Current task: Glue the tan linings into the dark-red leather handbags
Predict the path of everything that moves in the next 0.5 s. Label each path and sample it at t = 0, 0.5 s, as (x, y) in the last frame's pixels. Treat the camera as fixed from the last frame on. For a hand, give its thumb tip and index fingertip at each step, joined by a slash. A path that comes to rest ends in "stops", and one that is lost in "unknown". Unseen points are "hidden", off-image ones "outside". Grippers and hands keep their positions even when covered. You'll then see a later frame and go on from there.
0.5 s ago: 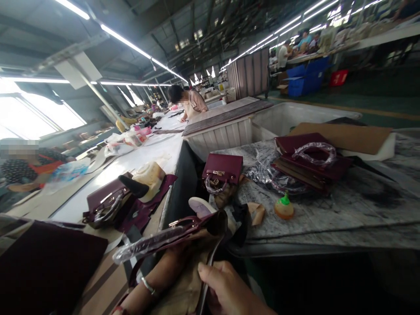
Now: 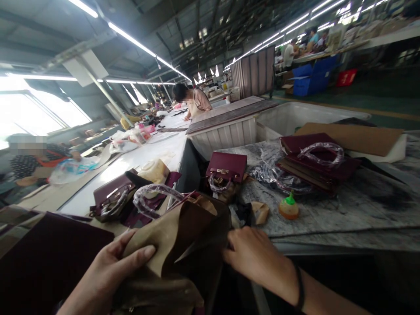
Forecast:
dark-red leather handbag with tan lining: (177, 258) (168, 263)
left hand: (154, 241)/(152, 228) (138, 255)/(140, 237)

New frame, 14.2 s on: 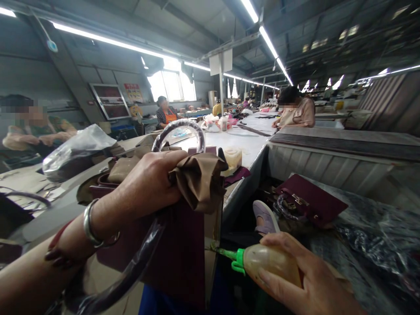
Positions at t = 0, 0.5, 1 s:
dark-red leather handbag with tan lining: (164, 226) (167, 216) (165, 194)
glue bottle with green nozzle: (268, 265) (265, 259) (256, 249)
left hand: (193, 176)/(194, 173) (196, 175)/(185, 180) (185, 172)/(179, 173)
right hand: (262, 266)/(260, 248) (256, 262)/(256, 244) (245, 248)/(249, 237)

